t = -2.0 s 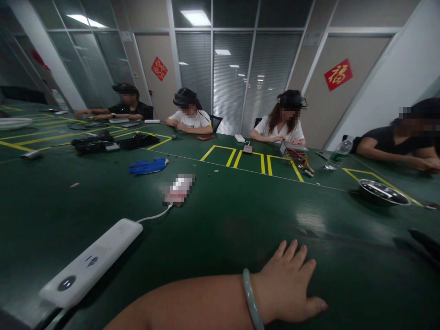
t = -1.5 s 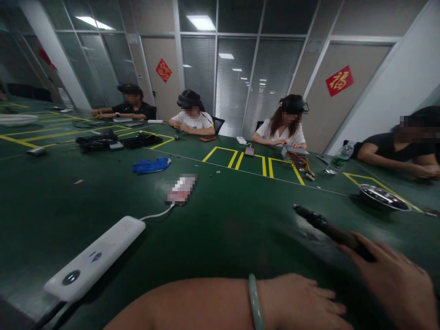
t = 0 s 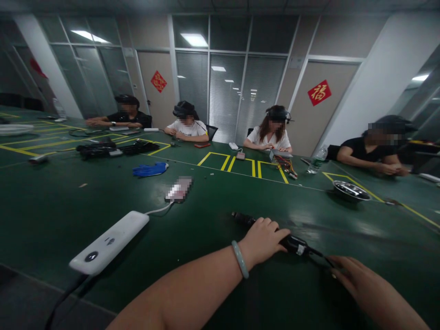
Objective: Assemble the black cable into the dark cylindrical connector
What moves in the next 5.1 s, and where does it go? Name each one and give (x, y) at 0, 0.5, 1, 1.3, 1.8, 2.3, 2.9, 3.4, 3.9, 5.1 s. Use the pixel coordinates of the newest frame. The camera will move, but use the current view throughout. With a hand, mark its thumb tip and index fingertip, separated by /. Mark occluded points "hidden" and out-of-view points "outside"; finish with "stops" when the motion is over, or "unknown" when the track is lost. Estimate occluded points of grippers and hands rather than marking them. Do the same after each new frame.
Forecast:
dark cylindrical electric screwdriver: (272, 234) (253, 240) (246, 233) stops
black cable: (330, 264) outside outside outside outside outside outside outside outside outside
left hand: (290, 251)/(290, 232) (274, 267)/(277, 243) (285, 265)/(288, 243) (293, 252)/(290, 242) (293, 262)/(293, 253) (294, 259)/(295, 254) (295, 260)/(293, 253) (296, 258)/(295, 252) (297, 257)/(292, 251) (293, 255)/(294, 246)
right hand: (335, 273)/(330, 263) (325, 314)/(327, 316) (294, 254)/(289, 247) (312, 256)/(312, 253) (301, 267)/(300, 264) (305, 264)/(302, 260) (302, 261)/(300, 259) (304, 259)/(302, 257) (305, 259)/(301, 257) (300, 253)/(297, 252)

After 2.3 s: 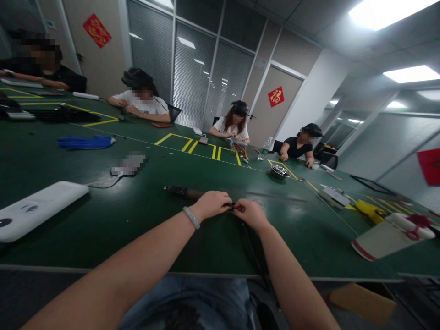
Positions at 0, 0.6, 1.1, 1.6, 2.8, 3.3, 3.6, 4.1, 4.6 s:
dark cylindrical electric screwdriver: (197, 195) (197, 196) (197, 196) (198, 197) (198, 196) (198, 196) (198, 195) (217, 192) (264, 199)
black cable: (249, 243) (249, 243) (249, 244) (250, 242) (247, 243) (246, 242) (247, 243) (255, 237) (284, 242)
right hand: (237, 211)/(235, 210) (235, 210)/(234, 209) (237, 209)/(235, 208) (237, 208)/(235, 208) (235, 206)/(233, 206) (234, 205)/(231, 205) (235, 206)/(231, 203) (250, 199)/(248, 198) (294, 217)/(295, 216)

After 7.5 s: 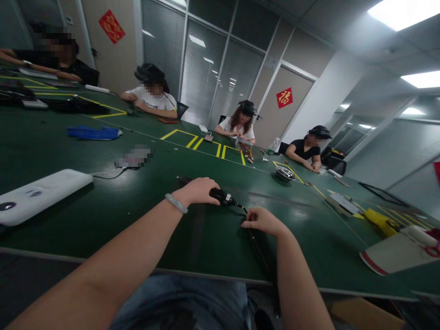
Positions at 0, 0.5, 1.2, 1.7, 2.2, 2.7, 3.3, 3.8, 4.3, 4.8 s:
dark cylindrical electric screwdriver: (204, 191) (205, 193) (199, 189) (196, 190) (194, 189) stops
black cable: (256, 244) (257, 251) (246, 249) (246, 252) (241, 255) (241, 255) (243, 251) stops
left hand: (219, 203)/(220, 191) (235, 213)/(235, 207) (228, 208)/(228, 203) (226, 207)/(227, 203) stops
right hand: (244, 225)/(248, 223) (243, 230)/(244, 230) (235, 207)/(237, 206) (233, 207)/(232, 206) stops

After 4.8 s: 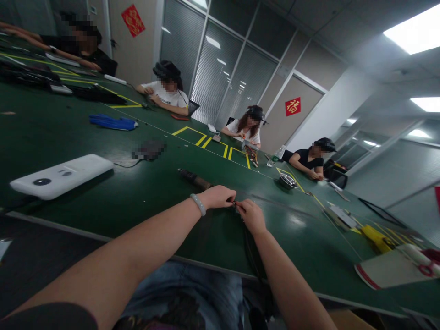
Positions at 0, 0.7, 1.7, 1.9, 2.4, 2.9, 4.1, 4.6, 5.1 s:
dark cylindrical electric screwdriver: (205, 185) (206, 185) (260, 201) (291, 216) (295, 216) (301, 221) hidden hidden (255, 200)
black cable: (248, 246) (249, 245) (281, 254) (296, 270) (310, 267) (330, 263) hidden hidden hidden
left hand: (232, 205)/(231, 202) (233, 204)/(231, 202) (237, 212)/(244, 202) (237, 209)/(240, 196) (235, 205)/(233, 194) (230, 208)/(235, 196) (238, 214)/(235, 200) (181, 156)/(175, 153) unknown
right hand: (239, 206)/(236, 205) (237, 205)/(236, 206) (286, 222)/(286, 222) (316, 244)/(318, 248) (300, 222)/(311, 224) (223, 203)/(222, 190) unknown

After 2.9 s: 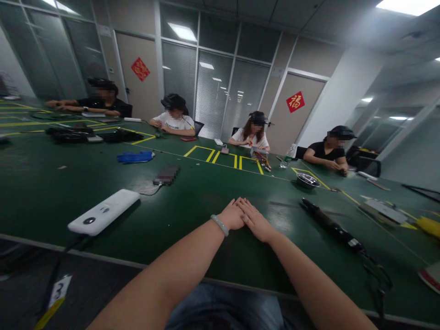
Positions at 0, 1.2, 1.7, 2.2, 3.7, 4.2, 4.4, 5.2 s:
dark cylindrical electric screwdriver: (330, 225) hidden hidden (274, 208) (263, 209) (232, 208) (222, 206) (224, 208)
black cable: (377, 273) hidden hidden hidden hidden (281, 228) (273, 228) (268, 225)
left hand: (250, 220)/(253, 206) (258, 226)/(253, 211) (195, 176)/(189, 175) unknown

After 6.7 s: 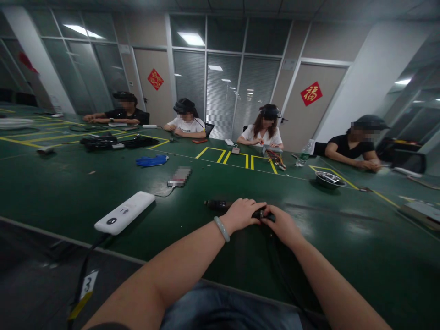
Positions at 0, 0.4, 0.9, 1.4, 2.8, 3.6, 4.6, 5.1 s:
dark cylindrical electric screwdriver: (237, 209) (225, 206) (221, 202) (220, 202) (219, 203) (219, 204) (230, 201) hidden
black cable: (276, 258) (286, 251) (286, 263) (281, 258) (274, 261) (274, 261) (277, 250) hidden
left hand: (261, 223)/(266, 204) (246, 218)/(254, 206) (253, 216)/(256, 210) (248, 216)/(249, 212) (250, 217)/(250, 212) (249, 215)/(250, 208) (253, 218)/(258, 202) (258, 221)/(259, 207)
right hand: (265, 220)/(266, 217) (275, 224)/(274, 221) (271, 225)/(266, 222) (260, 211)/(257, 208) (256, 216)/(253, 215) (256, 215)/(253, 215) (268, 210)/(267, 208) unknown

